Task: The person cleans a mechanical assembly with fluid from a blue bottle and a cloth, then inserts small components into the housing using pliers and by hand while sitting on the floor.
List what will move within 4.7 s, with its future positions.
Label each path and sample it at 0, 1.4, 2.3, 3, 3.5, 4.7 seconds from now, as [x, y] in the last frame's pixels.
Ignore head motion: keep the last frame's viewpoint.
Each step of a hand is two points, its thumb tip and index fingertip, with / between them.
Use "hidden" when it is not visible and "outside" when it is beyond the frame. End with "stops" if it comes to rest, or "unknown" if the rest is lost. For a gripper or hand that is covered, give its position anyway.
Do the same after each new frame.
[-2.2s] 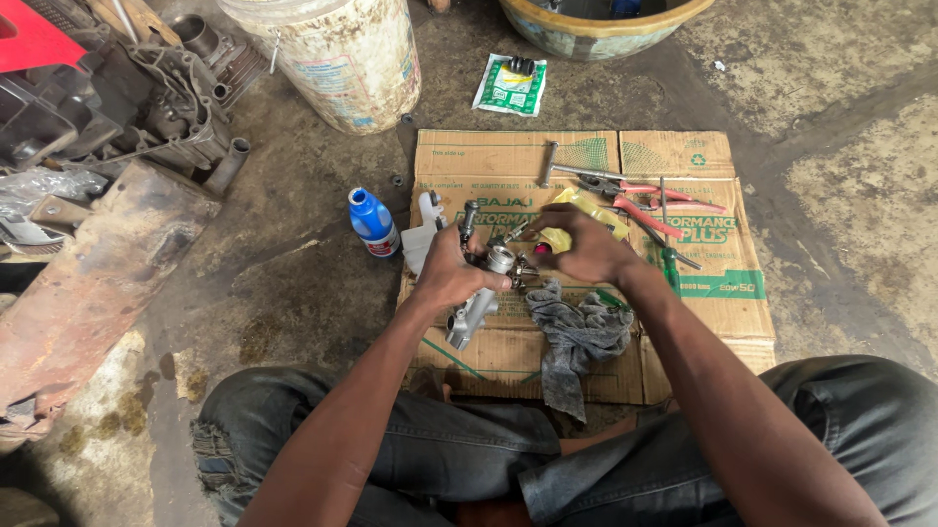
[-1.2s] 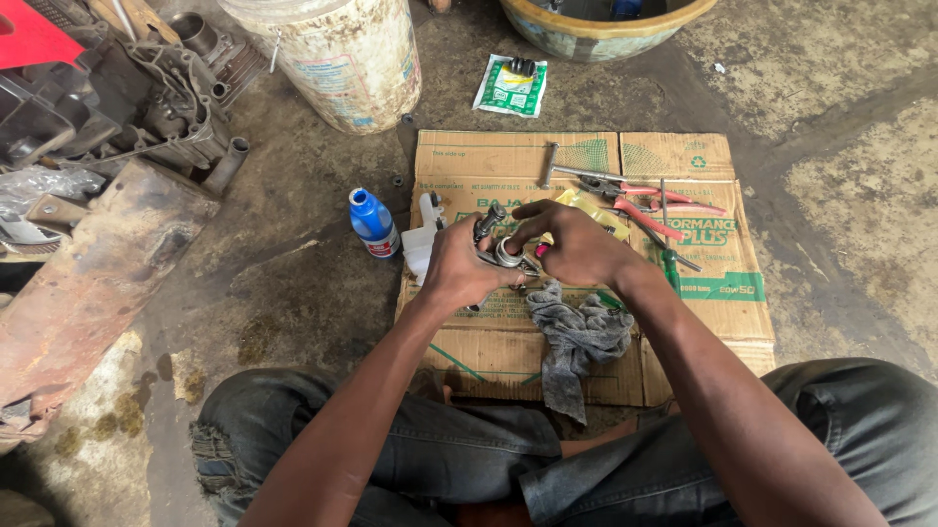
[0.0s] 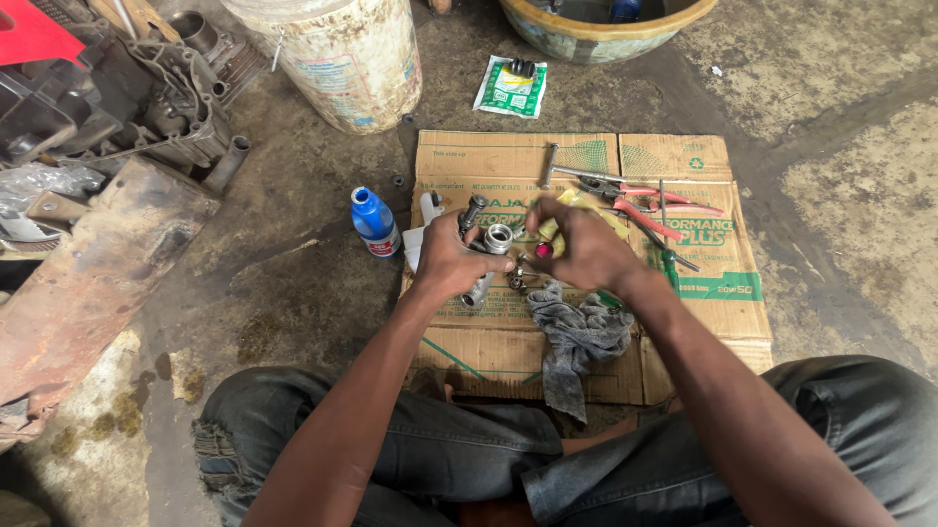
silver metal cylinder housing: [488, 263] [489, 265] [502, 260] stops
dark piston with rubber seals: [472, 214] [481, 221] [538, 210] [531, 224] [521, 238] hidden
left hand: [511, 267]/[492, 236] [511, 269]/[481, 247] [521, 275]/[505, 227] [524, 276]/[507, 236] [525, 276]/[510, 243] [524, 283]/[510, 248]
right hand: [530, 268]/[531, 237] [542, 340]/[553, 320] [557, 199]/[548, 181] [538, 230]/[523, 206] [536, 247]/[519, 225] [533, 255]/[524, 241]

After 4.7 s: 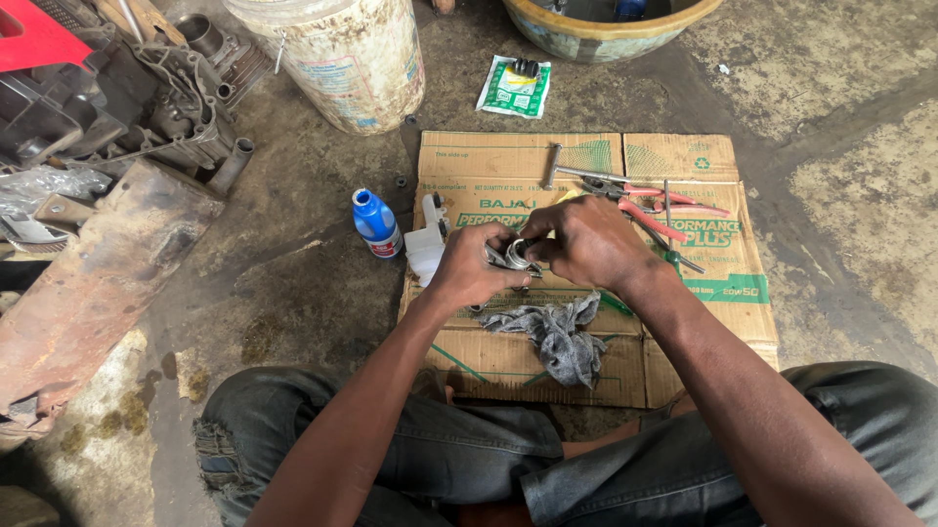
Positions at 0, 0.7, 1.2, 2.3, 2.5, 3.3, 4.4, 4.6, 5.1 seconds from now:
silver metal cylinder housing: [509, 261] [487, 279] [487, 283] [480, 287] [491, 285] [489, 277] [479, 299] [492, 282] [499, 275]
left hand: [526, 283]/[513, 247] [507, 244]/[490, 271] [504, 258]/[509, 263] [502, 261]/[483, 239] [504, 261]/[499, 246] [503, 298]/[504, 237] [510, 302]/[511, 252] [512, 300]/[513, 248] [514, 298]/[518, 255]
right hand: [534, 254]/[525, 241] [528, 262]/[502, 218] [528, 272]/[510, 238] [504, 254]/[499, 214] [505, 255]/[497, 229] [505, 259]/[494, 230] [492, 262]/[490, 239] [502, 270]/[484, 247] [594, 291]/[574, 266]

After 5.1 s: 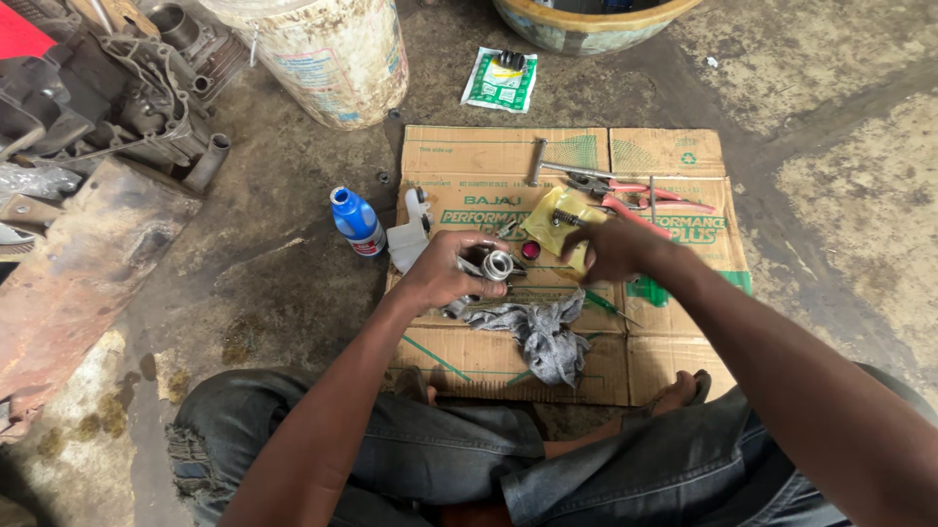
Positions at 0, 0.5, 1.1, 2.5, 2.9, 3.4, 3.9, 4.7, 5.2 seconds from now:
silver metal cylinder housing: [488, 272] [488, 278] [498, 302] [479, 282] [473, 273] [474, 274] [471, 286] [467, 287] [448, 303]
grey cloth rag: [547, 337] [537, 350] [523, 261] [526, 360] [525, 346] stops
long green-handled screwdriver: [655, 281] [655, 281] [655, 281] [655, 281] [655, 268] [648, 278] [613, 258] [555, 275] [547, 296]
left hand: [503, 296]/[507, 252] [502, 303]/[497, 268] [497, 330]/[510, 280] [492, 303]/[496, 271] [491, 292]/[487, 274] [488, 297]/[482, 284] [470, 299]/[473, 292] [471, 305]/[471, 296] [485, 322]/[477, 310]
right hand: [584, 288]/[564, 262] [552, 340]/[534, 323] [524, 268]/[521, 240] [519, 353]/[534, 328] [648, 258]/[670, 256] [633, 268]/[658, 274] [643, 255]/[621, 242] [572, 272]/[565, 259] [564, 289]/[555, 280]

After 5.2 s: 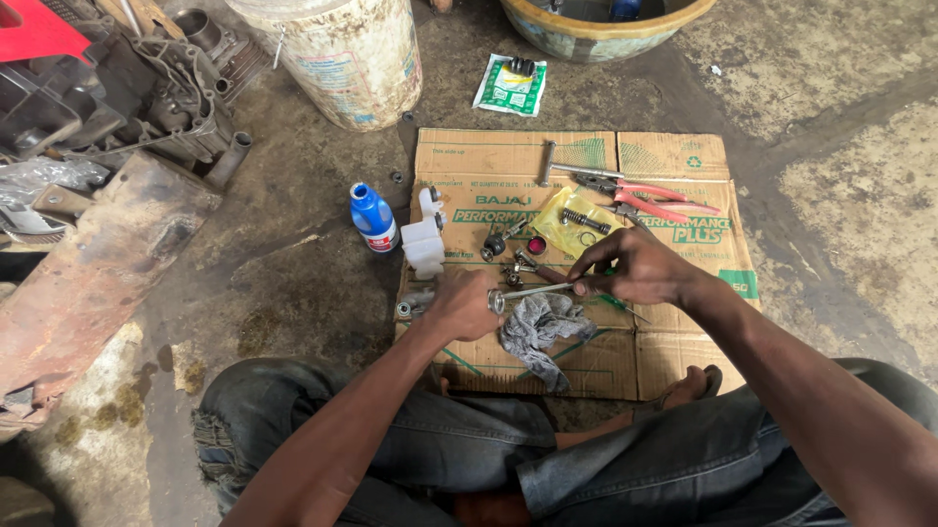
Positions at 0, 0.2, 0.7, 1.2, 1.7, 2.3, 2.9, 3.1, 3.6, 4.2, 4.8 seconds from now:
long green-handled screwdriver: [569, 285] [564, 290] [555, 301] [558, 287] [558, 289] [554, 308] [547, 305] [561, 280] [558, 289] [554, 294] [547, 306]
left hand: [498, 321]/[491, 309] [500, 319]/[490, 308] [503, 317]/[495, 305] [492, 308]/[492, 300] [492, 306]/[495, 297] [493, 318]/[493, 298] [493, 315]/[494, 301] [500, 309]/[499, 296] [504, 306]/[497, 284] [509, 321]/[497, 300] [520, 315]/[503, 296]
right hand: [578, 289]/[569, 280] [569, 299]/[560, 291] [537, 315]/[529, 299] [551, 303]/[537, 286] [546, 306]/[533, 288] [546, 320]/[536, 303] [545, 318]/[531, 295] [558, 297]/[543, 278] [560, 303]/[540, 287] [552, 307]/[539, 290] [542, 322]/[532, 301]

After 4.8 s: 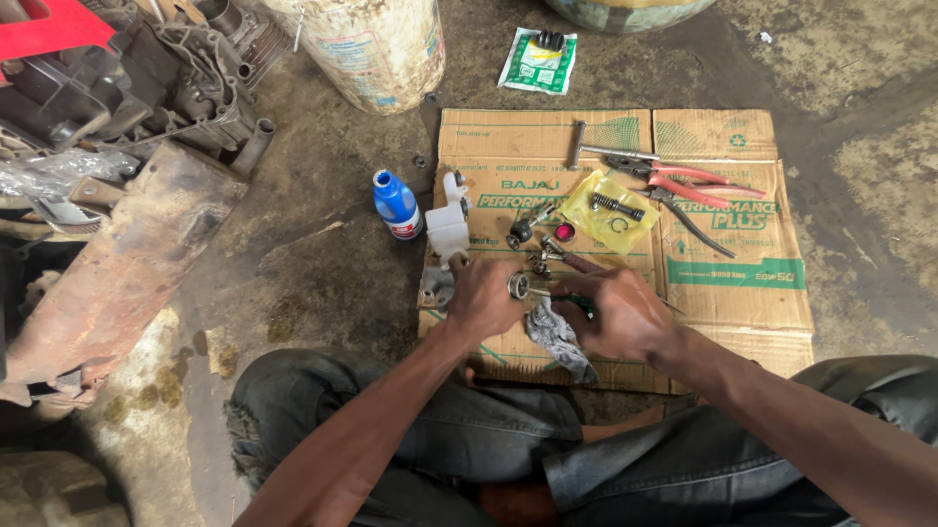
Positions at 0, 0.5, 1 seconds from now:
silver metal cylinder housing: [478, 287] [476, 285] [448, 287]
left hand: [541, 305]/[524, 284] [526, 305]/[525, 282] [551, 312]/[548, 266]

